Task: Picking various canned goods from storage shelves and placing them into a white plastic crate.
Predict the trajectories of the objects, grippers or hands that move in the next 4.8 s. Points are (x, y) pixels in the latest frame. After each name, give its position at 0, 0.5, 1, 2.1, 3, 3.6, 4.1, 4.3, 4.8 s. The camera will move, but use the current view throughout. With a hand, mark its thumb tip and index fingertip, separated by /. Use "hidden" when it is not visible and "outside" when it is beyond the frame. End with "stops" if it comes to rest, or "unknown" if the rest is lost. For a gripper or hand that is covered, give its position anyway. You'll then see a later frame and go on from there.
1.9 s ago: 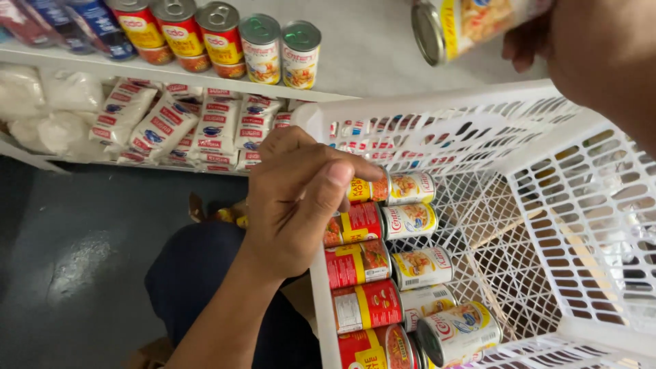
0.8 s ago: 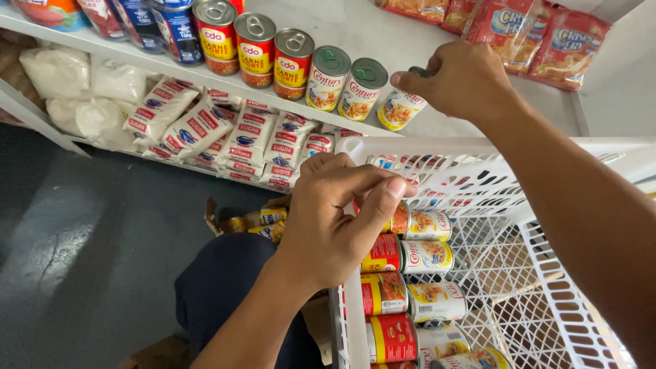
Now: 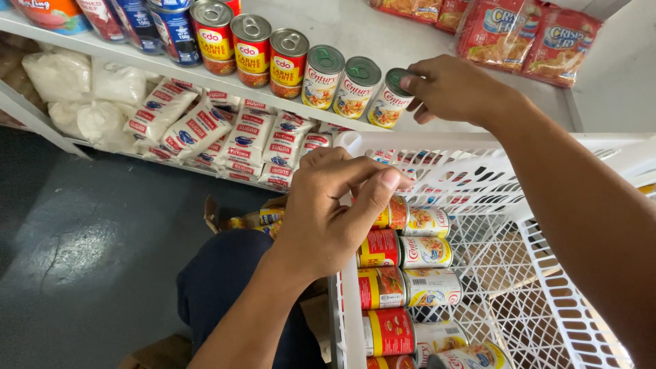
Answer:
white Century tuna can with green lid: (433, 287) (433, 287) (443, 287) (575, 197) (539, 188) (554, 169) (458, 58) (418, 12) (355, 20)
left hand: (397, 176)/(402, 184) (399, 180)/(402, 189) (408, 185)/(415, 189) (383, 182)/(396, 189) (406, 192)/(420, 199) (386, 168)/(403, 180) (393, 164)/(405, 175) (396, 173)/(402, 180) (393, 172)/(396, 174)
right hand: (402, 82)/(411, 95) (448, 26)/(448, 26) (446, 288)/(432, 241) (601, 231)/(579, 174) (589, 158)/(560, 163) (611, 145)/(612, 134) unknown

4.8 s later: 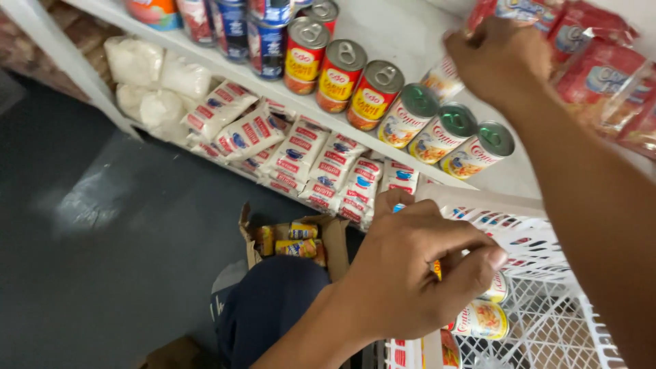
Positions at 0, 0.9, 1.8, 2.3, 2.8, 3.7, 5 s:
white Century tuna can with green lid: (445, 77) (429, 86) stops
red and yellow CDO Karne Norte can: (508, 326) (508, 326) (508, 326) (508, 326) (443, 296) outside outside
left hand: (491, 268)/(488, 266) (497, 281)/(494, 273) (505, 279)/(505, 282) (496, 275)/(492, 280) (472, 264)/(475, 262) (478, 290)/(471, 280) outside/(563, 293)
right hand: (447, 39)/(473, 50) (457, 51)/(457, 43) (491, 356)/(477, 295) (482, 337)/(467, 299) (452, 300)/(454, 250) outside outside

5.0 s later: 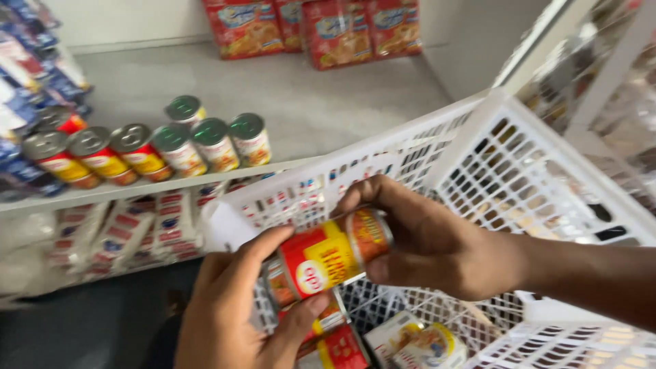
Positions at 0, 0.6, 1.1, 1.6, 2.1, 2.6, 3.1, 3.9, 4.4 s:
red and yellow CDO Karne Norte can: (328, 256) (113, 102) (63, 72) (97, 115) (94, 124) (89, 142) stops
red and yellow CDO Karne Norte can: (323, 318) (323, 318) (323, 318) (323, 318) (323, 318) (323, 318) (316, 285) (327, 297) (315, 324)
left hand: (319, 298)/(284, 229) (118, 139)/(85, 70) (28, 84)/(69, 42) (70, 119)/(115, 104) (196, 108)/(215, 65) (299, 222)/(302, 177) (302, 247)/(287, 205) (311, 299)/(291, 224) (363, 317)/(324, 221)
right hand: (371, 271)/(343, 216) (365, 253)/(344, 192) (392, 202)/(381, 133) (382, 204)/(376, 134) (375, 227)/(352, 167) (339, 283)/(317, 243) (328, 282)/(300, 242) (390, 258)/(367, 199) (371, 311)/(352, 248)

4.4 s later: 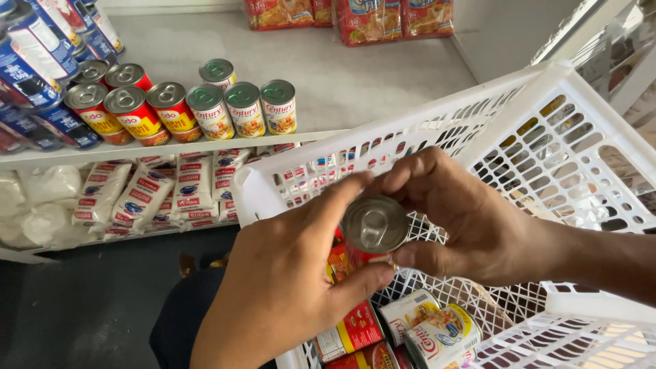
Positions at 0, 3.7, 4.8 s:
red and yellow CDO Karne Norte can: (373, 230) (172, 59) hidden
left hand: (394, 263)/(360, 170) (161, 53)/(170, 31) (332, 243)/(332, 225)
right hand: (402, 258)/(387, 197) (445, 126)/(442, 120) (388, 334)/(355, 290)

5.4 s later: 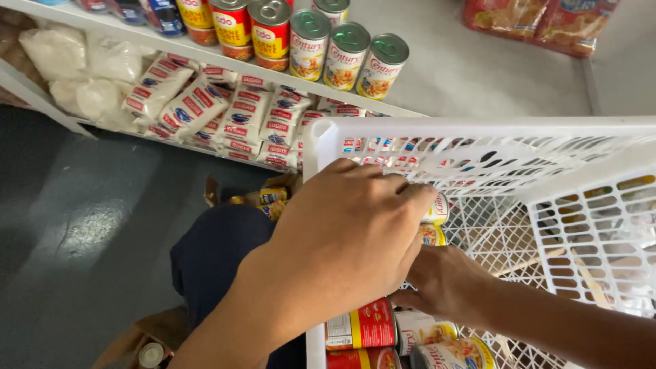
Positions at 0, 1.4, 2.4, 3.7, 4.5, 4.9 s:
red and yellow CDO Karne Norte can: (400, 281) (468, 201) (402, 177) outside outside outside
left hand: (411, 226)/(411, 210) (458, 230)/(456, 164) (441, 208)/(440, 142) outside outside outside
right hand: (396, 302)/(388, 268) (512, 211)/(503, 162) (506, 164)/(465, 141) (484, 178)/(457, 155) (494, 181)/(459, 160) (488, 188)/(458, 166)

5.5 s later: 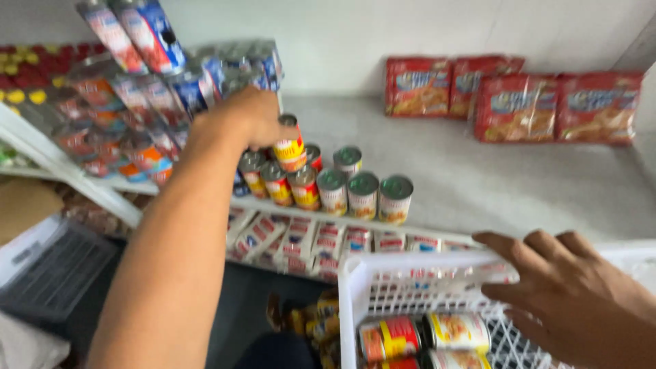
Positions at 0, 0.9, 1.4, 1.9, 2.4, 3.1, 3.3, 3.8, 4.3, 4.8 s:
red and yellow CDO Karne Norte can: (289, 144) (299, 132) (321, 139) hidden hidden (299, 135) (302, 131) (298, 132) stops
left hand: (298, 136)/(264, 124) (277, 110)/(278, 107) (328, 116)/(314, 105) (317, 131)/(303, 115) (312, 123)/(301, 107) (300, 130)/(286, 114) (302, 125)/(293, 113) (292, 126)/(289, 121) (439, 149)/(435, 142) (418, 330)/(416, 317)
right hand: (516, 320)/(490, 289) (506, 331)/(497, 297) (501, 333)/(493, 300) (507, 304)/(501, 296) (510, 303)/(500, 298) (508, 332)/(501, 294) (511, 336)/(502, 295) (507, 339)/(503, 299) (495, 345)/(490, 293) (467, 368)/(446, 302)

